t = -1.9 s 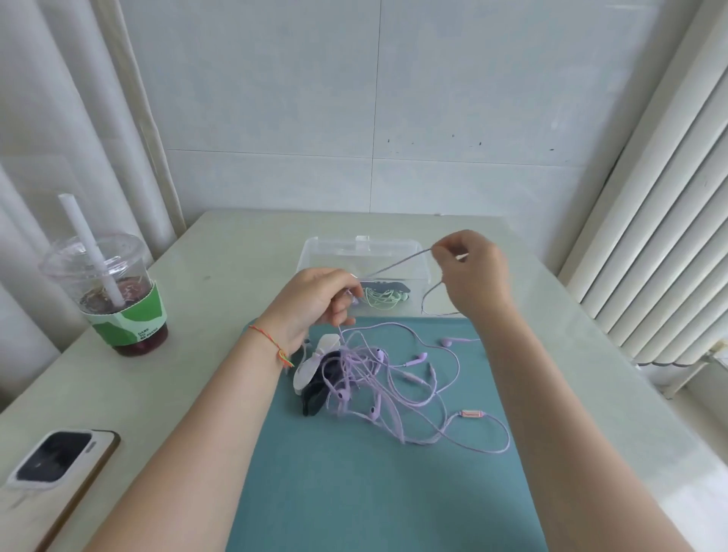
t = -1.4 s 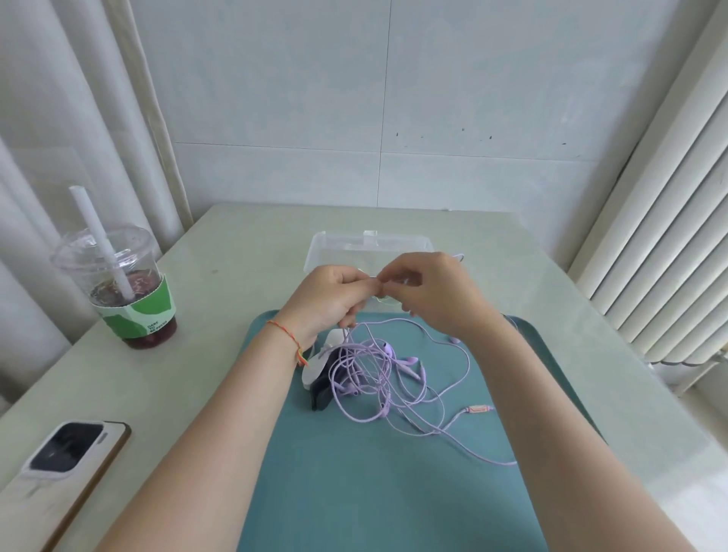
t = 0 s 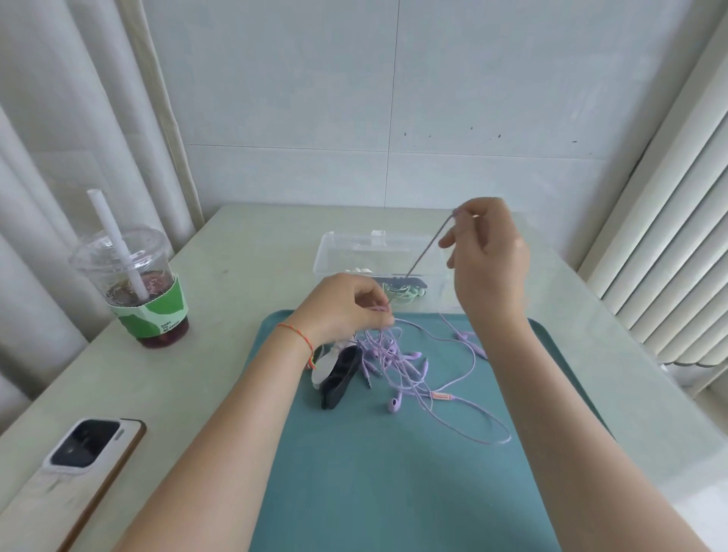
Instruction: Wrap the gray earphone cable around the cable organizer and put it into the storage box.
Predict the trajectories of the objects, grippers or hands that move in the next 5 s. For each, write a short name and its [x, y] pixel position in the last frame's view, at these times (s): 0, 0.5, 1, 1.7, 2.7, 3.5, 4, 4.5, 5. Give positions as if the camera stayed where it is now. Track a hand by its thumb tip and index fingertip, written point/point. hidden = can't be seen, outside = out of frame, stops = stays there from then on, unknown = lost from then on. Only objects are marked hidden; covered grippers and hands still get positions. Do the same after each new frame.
purple wired earphones: [435, 239] [458, 254] [437, 237] [399, 270] [365, 257] [410, 259] [407, 266] [426, 257] [446, 268]
purple wired earphones: [398, 364] [409, 363] [417, 357] [405, 354] [392, 359] [408, 350] [402, 349] [397, 355] [399, 362]
left hand: [395, 321]/[389, 313] [403, 326]/[409, 323] [406, 289]/[406, 293] [402, 309]/[392, 307] [385, 299]/[375, 303] [378, 298]/[381, 294] [414, 292]/[412, 286] [421, 300]/[411, 282] [370, 284]/[380, 296]
right hand: [464, 216]/[456, 215] [507, 224]/[483, 214] [466, 251]/[448, 245] [408, 256]/[398, 260] [431, 271]/[440, 225] [433, 237]/[427, 240] [408, 243]/[410, 256] [450, 222]/[444, 226] [470, 249]/[462, 259]

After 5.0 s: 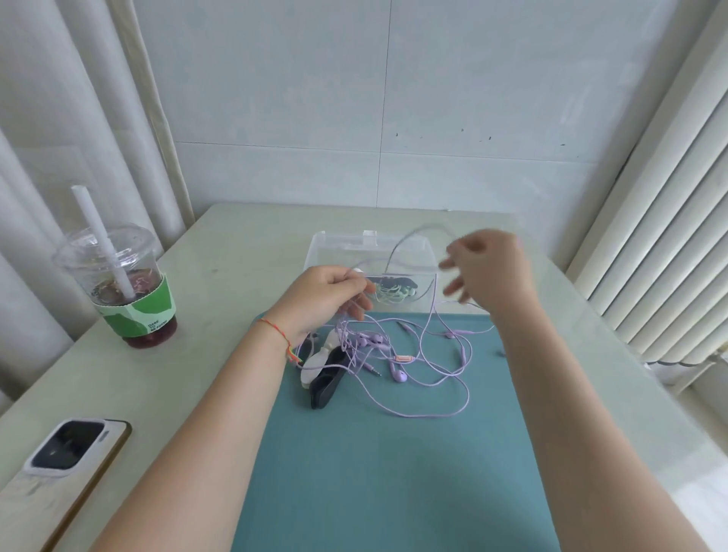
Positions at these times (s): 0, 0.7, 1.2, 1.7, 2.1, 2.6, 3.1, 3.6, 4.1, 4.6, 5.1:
purple wired earphones: [436, 267] [398, 232] [385, 274] [390, 236] [352, 263] [378, 261] [384, 250] [381, 284] [348, 258] [378, 283] [379, 270]
left hand: [360, 283]/[370, 295] [388, 322]/[389, 305] [383, 246]/[394, 274] [365, 244]/[376, 241] [340, 232]/[352, 224] [371, 248]/[377, 275] [376, 256]/[396, 265] [386, 273]/[408, 281] [342, 227]/[356, 216] [381, 270]/[397, 276] [366, 246]/[378, 255]
right hand: [459, 249]/[451, 259] [411, 233]/[401, 244] [392, 270]/[388, 277] [405, 249]/[404, 255] [354, 303]/[361, 320] [377, 262]/[401, 265] [398, 245]/[386, 254] [402, 240]/[395, 247] [363, 293]/[367, 314] [393, 254]/[392, 267] [386, 264]/[380, 279]

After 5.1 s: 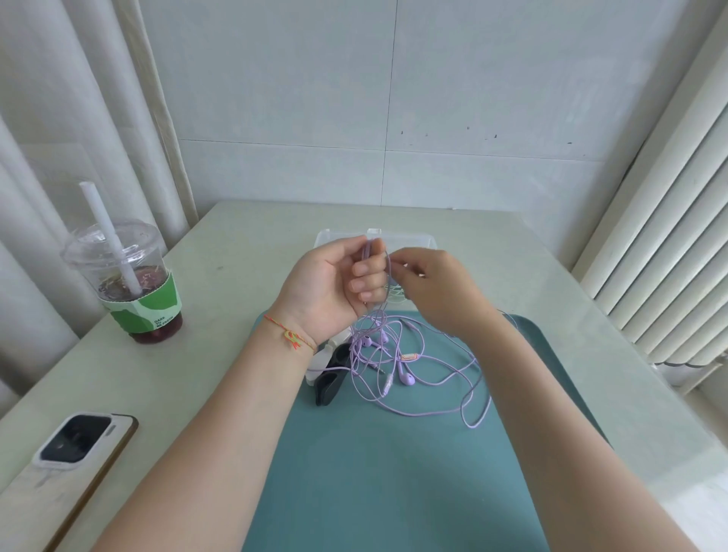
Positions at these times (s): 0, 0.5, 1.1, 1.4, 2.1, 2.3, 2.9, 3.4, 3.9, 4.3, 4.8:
purple wired earphones: [384, 267] [385, 271] [364, 259] [373, 262] [389, 282] [395, 275] [361, 263] [383, 273] [364, 260] [362, 277] [393, 274]
left hand: [372, 244]/[383, 252] [383, 268]/[398, 285] [357, 234]/[373, 226] [375, 241]/[389, 235] [393, 269]/[405, 291] [392, 253]/[400, 270] [352, 228]/[372, 226] [386, 258]/[399, 280] [359, 222]/[379, 222] [371, 249]/[382, 256] [383, 243]/[392, 262]
right hand: [391, 262]/[386, 277] [420, 234]/[406, 240] [369, 296]/[365, 307] [361, 291]/[384, 313] [400, 254]/[412, 262] [401, 244]/[404, 260] [371, 291]/[371, 312] [405, 246]/[405, 256] [389, 267]/[390, 290] [373, 284]/[376, 301] [404, 253]/[397, 264]

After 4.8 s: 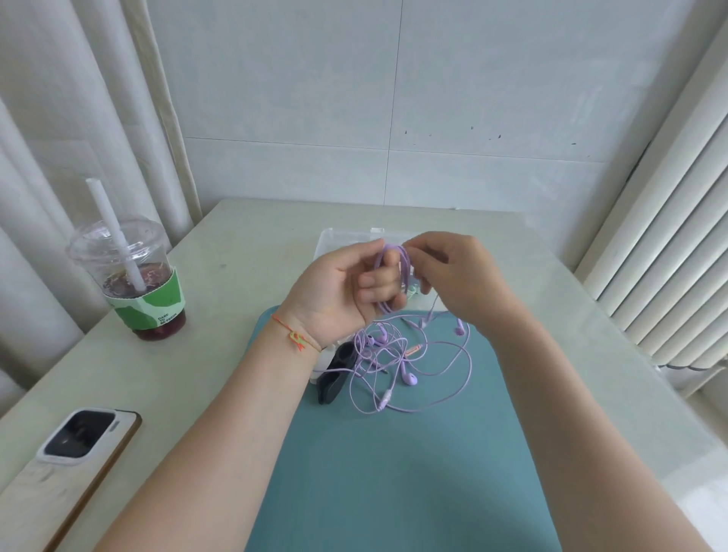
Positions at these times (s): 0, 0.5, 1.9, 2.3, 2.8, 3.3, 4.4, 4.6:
purple wired earphones: [397, 273] [361, 262] [386, 291] [375, 310] [362, 309] [345, 306] [361, 283] [363, 280]
gray cable organizer: hidden hidden hidden hidden hidden hidden [303, 340] [309, 291]
left hand: [387, 242]/[396, 261] [357, 228]/[376, 228] [376, 247]/[394, 289] [370, 251]/[384, 302] [365, 236]/[372, 293] [349, 235]/[364, 296] [320, 314]/[306, 335] [303, 276]/[292, 303]
right hand: [408, 252]/[401, 263] [379, 299]/[371, 310] [374, 290]/[378, 281] [380, 302]/[370, 291] [359, 298]/[359, 290] [334, 308]/[335, 299] [377, 265]/[370, 264] [378, 261]/[371, 261]

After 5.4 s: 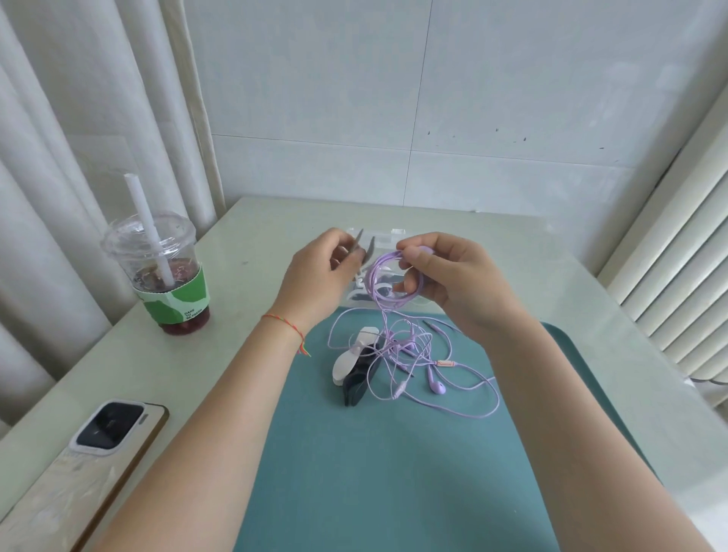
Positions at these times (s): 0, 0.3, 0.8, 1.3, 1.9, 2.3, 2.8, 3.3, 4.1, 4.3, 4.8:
purple wired earphones: [395, 279] [398, 281] [405, 286] [416, 292] [404, 289] [398, 293] [399, 293] [404, 299] [392, 268] [392, 260] [406, 255]
gray cable organizer: [362, 252] [375, 279] [369, 293] [376, 299] [388, 278] [395, 261] [393, 248] [391, 282] [378, 258] [376, 250] [389, 248]
left hand: [359, 248]/[355, 255] [381, 272]/[388, 275] [369, 261]/[390, 286] [400, 262]/[393, 297] [413, 277]/[402, 284] [399, 249]/[396, 270] [412, 249]/[389, 255] [397, 281]/[388, 269] [369, 246]/[355, 252] [364, 241]/[353, 246] [380, 242]/[363, 247]
right hand: [406, 256]/[399, 254] [409, 256]/[404, 252] [412, 264]/[405, 263] [413, 264]/[412, 259] [416, 262]/[408, 263] [409, 258]/[400, 262] [403, 259]/[397, 260] [401, 273]/[404, 271] [416, 282]/[409, 270] [417, 274]/[403, 263] [421, 263]/[408, 262]

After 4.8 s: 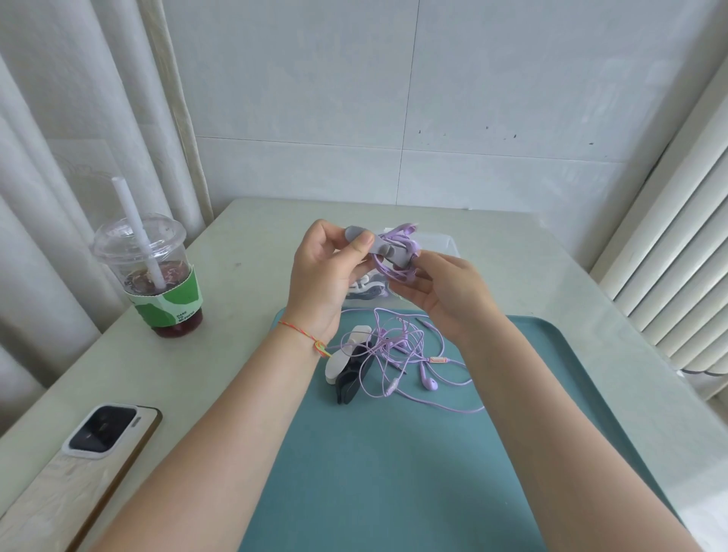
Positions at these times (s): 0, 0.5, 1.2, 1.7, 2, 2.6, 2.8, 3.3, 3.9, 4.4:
purple wired earphones: [396, 253] [399, 256] [389, 247] [385, 250] [390, 249] [390, 243] [392, 244] [388, 242] [381, 274] [380, 274]
gray cable organizer: [379, 246] [384, 248] [373, 238] [371, 241] [379, 244] [378, 238] [381, 236] [376, 235] [382, 263] [384, 259]
left hand: [369, 241]/[352, 246] [373, 242]/[358, 245] [356, 228]/[345, 233] [352, 230]/[337, 237] [360, 234]/[347, 242] [356, 230]/[345, 237] [357, 228]/[347, 234] [354, 230]/[345, 236] [377, 249]/[359, 251] [368, 245]/[357, 249]
right hand: [411, 261]/[398, 260] [413, 267]/[400, 271] [413, 257]/[407, 250] [412, 254]/[402, 251] [413, 263]/[403, 258] [407, 252]/[400, 244] [407, 254]/[400, 250] [411, 244]/[400, 242] [428, 248]/[419, 234] [408, 257]/[407, 251]

